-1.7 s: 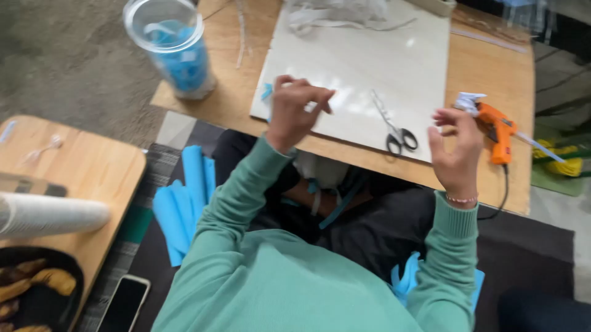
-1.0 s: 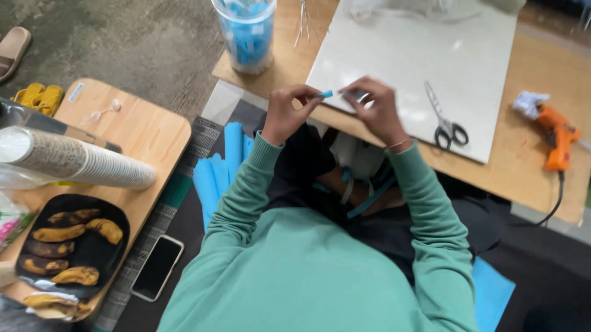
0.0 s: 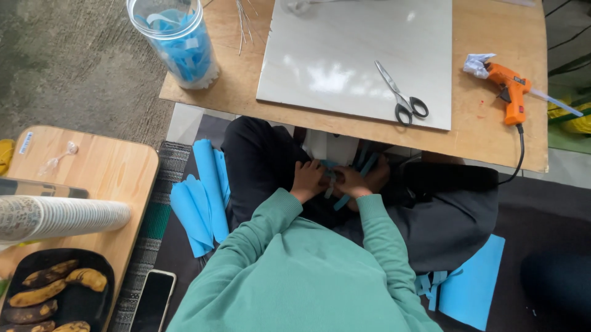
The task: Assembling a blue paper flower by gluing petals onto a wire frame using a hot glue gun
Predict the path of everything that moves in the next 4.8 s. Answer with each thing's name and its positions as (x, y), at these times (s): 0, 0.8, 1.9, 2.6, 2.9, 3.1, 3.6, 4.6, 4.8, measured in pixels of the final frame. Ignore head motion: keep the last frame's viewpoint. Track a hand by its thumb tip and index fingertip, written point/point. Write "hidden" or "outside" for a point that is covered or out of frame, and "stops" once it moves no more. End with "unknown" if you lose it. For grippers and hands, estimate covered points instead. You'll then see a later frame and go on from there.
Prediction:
long blue paper strip: (356, 183) (357, 184) (349, 192) (345, 190) (331, 190) stops
left hand: (325, 184)/(322, 169) (328, 179)/(328, 172) (342, 172)/(343, 175) (343, 188)/(339, 179) (338, 186)/(336, 177) (325, 188)/(318, 173) (227, 199)/(200, 193) (221, 203)/(203, 205) (223, 203)/(205, 207)
right hand: (335, 182)/(331, 168) (369, 165)/(369, 160) (341, 189)/(344, 173) (334, 189)/(338, 172) (371, 182)/(388, 160) (388, 180)/(409, 166) (375, 177)/(392, 161) (373, 177)/(380, 165) (371, 178)/(376, 167)

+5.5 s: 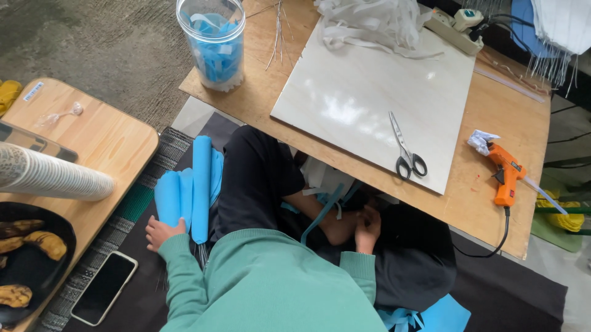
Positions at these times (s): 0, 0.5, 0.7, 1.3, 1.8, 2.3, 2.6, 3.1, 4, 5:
stack of blue paper petals: (173, 198) (174, 196) (172, 198) (161, 179) (302, 160) (352, 62) (349, 68) (348, 68) (350, 66) (345, 69)
bundle of thin metal wires: hidden hidden hidden hidden hidden (328, 146) (320, 148) (319, 142) (322, 129) (321, 131)
left hand: (182, 220)/(152, 219) (171, 219)/(159, 217) (167, 213)/(156, 210) (166, 198)/(165, 192) (282, 186)/(290, 171) (355, 93)/(335, 64) (342, 79)/(342, 70) (324, 90)/(319, 68) (323, 71)/(315, 61) (320, 60)/(294, 36)
right hand: (359, 214)/(366, 207) (361, 216)/(365, 207) (360, 217)/(364, 208) (359, 215)/(361, 207) (328, 216)/(326, 197) (350, 89)/(358, 91) (353, 82)/(362, 94) (358, 96)/(381, 74) (355, 89)/(361, 79) (325, 102)/(342, 107)

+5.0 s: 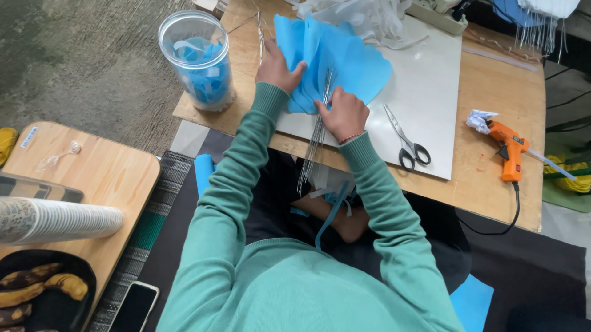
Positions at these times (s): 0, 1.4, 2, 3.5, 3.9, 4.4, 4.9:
stack of blue paper petals: (331, 65) (338, 70) (347, 68) (324, 65) (317, 62) (314, 66) (317, 68)
bundle of thin metal wires: (317, 132) (349, 112) (345, 111) (319, 114) (319, 114) (320, 111) (324, 109)
left hand: (304, 61)/(274, 40) (303, 55)/(286, 42) (342, 56)/(332, 44) (281, 68)/(266, 42) (276, 63)/(255, 39) (286, 76)/(258, 53) (289, 82)/(264, 56)
right hand: (315, 101)/(334, 104) (355, 86)/(354, 89) (354, 88)/(355, 91) (348, 86)/(363, 70) (327, 91)/(344, 89) (325, 133)/(332, 132) (334, 130)/(338, 112)

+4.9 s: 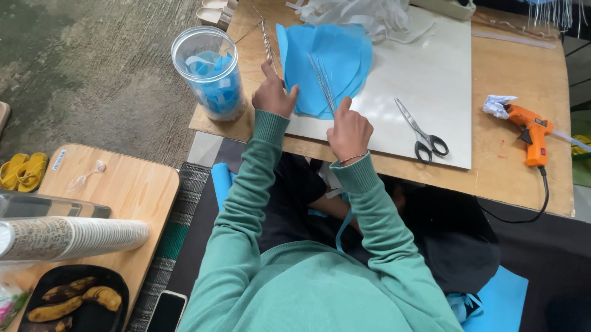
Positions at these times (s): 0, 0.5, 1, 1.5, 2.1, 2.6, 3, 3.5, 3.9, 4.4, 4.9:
bundle of thin metal wires: (332, 109) (333, 101) (344, 84) (383, 97) (390, 64) (429, 60) (424, 71) (425, 76) (424, 74) (417, 70) (422, 65)
left hand: (296, 86)/(270, 63) (294, 90)/(272, 66) (307, 89)/(294, 65) (319, 89)/(312, 74) (405, 40)/(412, 50) (425, 69)/(437, 82) (407, 90)/(414, 106) (411, 97)/(409, 114) (409, 95)/(410, 112) (407, 91)/(401, 109) (407, 87)/(400, 103)
right hand: (345, 129)/(347, 111) (340, 120)/(347, 106) (353, 102)/(362, 90) (385, 105)/(404, 96) (384, 86)/(408, 90) (402, 99)/(418, 92) (416, 103)/(439, 74) (464, 24)/outside (446, 27)/(443, 10) (423, 53)/(409, 40) outside/(466, 13)

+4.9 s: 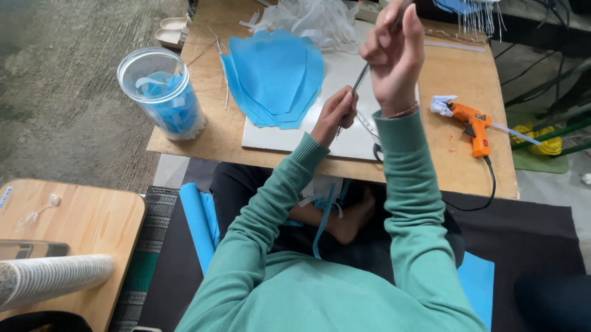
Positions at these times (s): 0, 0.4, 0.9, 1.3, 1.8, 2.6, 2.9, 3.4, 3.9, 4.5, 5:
stack of blue paper petals: (273, 78) (273, 78) (273, 78) (273, 78) (273, 78) (273, 78) (273, 78) (273, 78) (273, 73) (267, 66) (260, 50)
bundle of thin metal wires: (365, 72) (371, 72) (366, 75) (364, 73) (364, 72) (232, 83) (219, 93) (219, 99) (219, 93) stops
left hand: (353, 94)/(349, 108) (352, 102)/(354, 115) (347, 104)/(347, 119) (347, 104)/(349, 119) (346, 105)/(350, 119) (230, 129)/(235, 120) (218, 137)/(218, 128) (218, 142)/(207, 132) (256, 71)/(213, 51) (239, 63)/(239, 57) (234, 34)/(236, 20)
right hand: (412, 10)/(389, 24) (396, 40)/(377, 55) (383, 49)/(368, 64) (378, 47)/(397, 9) (375, 38)/(394, 13) (217, 70)/(226, 78) (220, 81)/(216, 90) (213, 72)/(218, 81) (295, 54)/(339, 43) (286, 60)/(306, 48) (282, 44)/(276, 35)

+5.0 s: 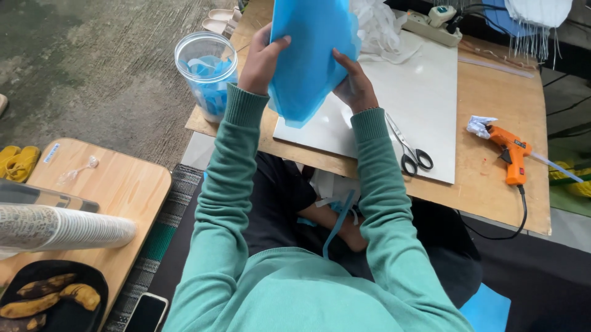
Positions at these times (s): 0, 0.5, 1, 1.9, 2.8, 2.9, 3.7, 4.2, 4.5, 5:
stack of blue paper petals: (312, 53) (355, 65) (363, 110) stops
black-handled scissors: (409, 148) (409, 148) (409, 148) (421, 138) (443, 146) stops
left hand: (289, 36)/(292, 22) (331, 64)/(333, 53) (333, 99)/(317, 63) (344, 130)/(323, 96) (336, 121)/(322, 87) (336, 121)/(318, 88) (330, 146)/(327, 126) (340, 134)/(340, 112) (339, 134)/(329, 108) (268, 130)/(259, 116)
right hand: (333, 50)/(326, 41) (387, 56)/(391, 53) (397, 114)/(422, 92) (418, 131)/(428, 126) (432, 154)/(459, 145) (467, 154)/(498, 149) (506, 178)/(533, 165) (493, 171)/(522, 158) (497, 171)/(525, 162) (488, 186)/(511, 176)

